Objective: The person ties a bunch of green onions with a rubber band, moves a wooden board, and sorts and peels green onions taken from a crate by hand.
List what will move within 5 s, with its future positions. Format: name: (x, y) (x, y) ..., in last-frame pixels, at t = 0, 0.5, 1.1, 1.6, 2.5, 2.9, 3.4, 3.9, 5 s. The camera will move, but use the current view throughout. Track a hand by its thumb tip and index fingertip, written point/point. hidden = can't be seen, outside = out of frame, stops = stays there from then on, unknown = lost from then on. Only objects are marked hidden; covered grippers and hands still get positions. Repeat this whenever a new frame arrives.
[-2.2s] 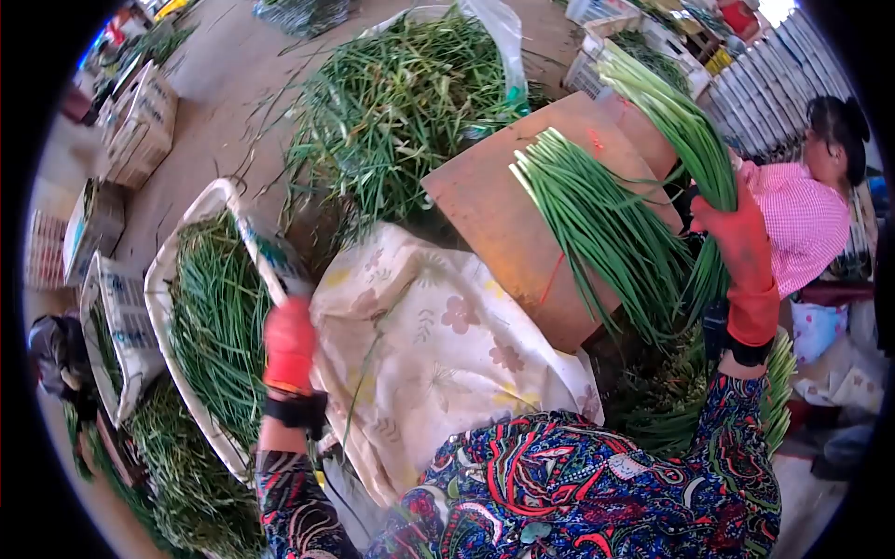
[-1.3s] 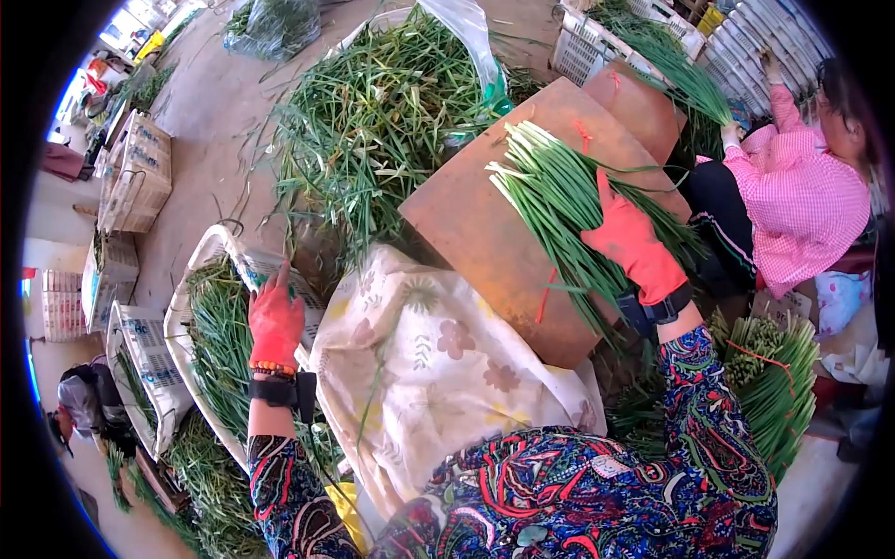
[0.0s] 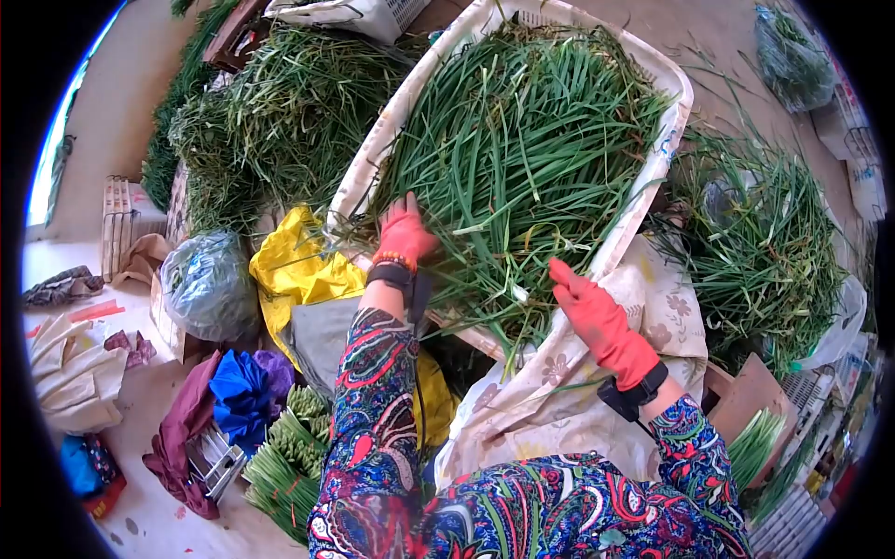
handful of loose green onion leaves: (482, 273) (478, 270) (479, 268) (505, 239) (572, 280) (637, 292) (766, 307) (771, 350) (790, 310)
left hand: (435, 238)/(410, 195) (442, 252)/(424, 204) (431, 245)/(413, 198) (453, 220)/(448, 186) (465, 303)/(475, 261) (507, 334)/(513, 314) (540, 325)/(545, 302) (698, 399)/(699, 366) (691, 281)/(702, 264)
right hand: (552, 293)/(556, 260) (511, 254)/(518, 228) (548, 272)/(535, 258) (603, 259)/(587, 249) (598, 287)/(583, 283) (677, 277)/(656, 266) (797, 306)/(787, 279) (794, 362)/(799, 323) (808, 320)/(819, 285)

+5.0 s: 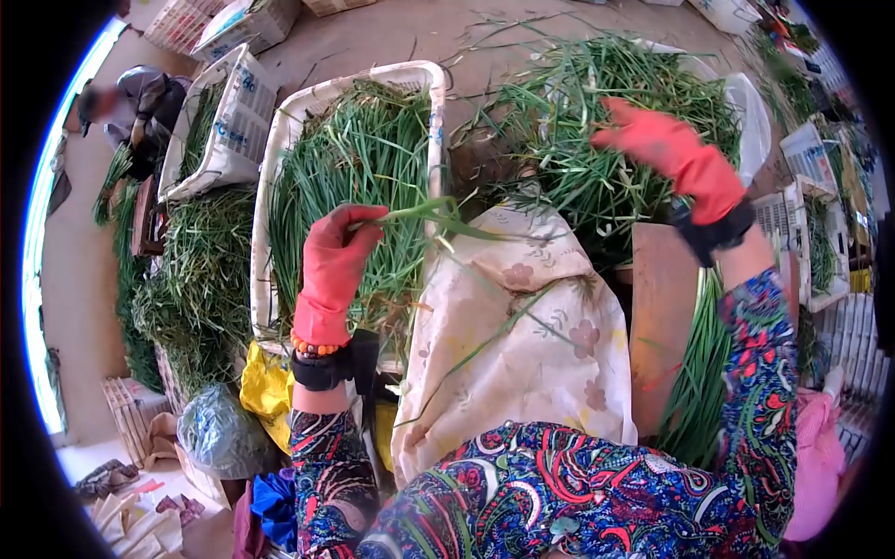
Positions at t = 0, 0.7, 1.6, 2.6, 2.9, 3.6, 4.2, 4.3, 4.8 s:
single green onion: (427, 214) (783, 294) hidden hidden hidden (769, 339) stops
single green onion: hidden hidden (342, 300) (390, 278) (407, 292) (772, 377) (728, 296) (717, 283) (775, 399)
left hand: (374, 228)/(379, 210) (417, 265)/(420, 214) (422, 315)/(403, 270) (396, 298)/(387, 280) (414, 312)/(403, 275) (414, 271)/(419, 258) (669, 323)/(685, 255) (648, 332)/(661, 300) (542, 266)/(551, 247)
right hand: (608, 144)/(610, 105) (766, 322)/(778, 314) (456, 255)/(453, 250) (483, 212)/(475, 220) (416, 275)/(422, 282) (868, 307)/(849, 306) (808, 241)/(779, 240) (824, 232)/(796, 222) (832, 340)/(821, 337)

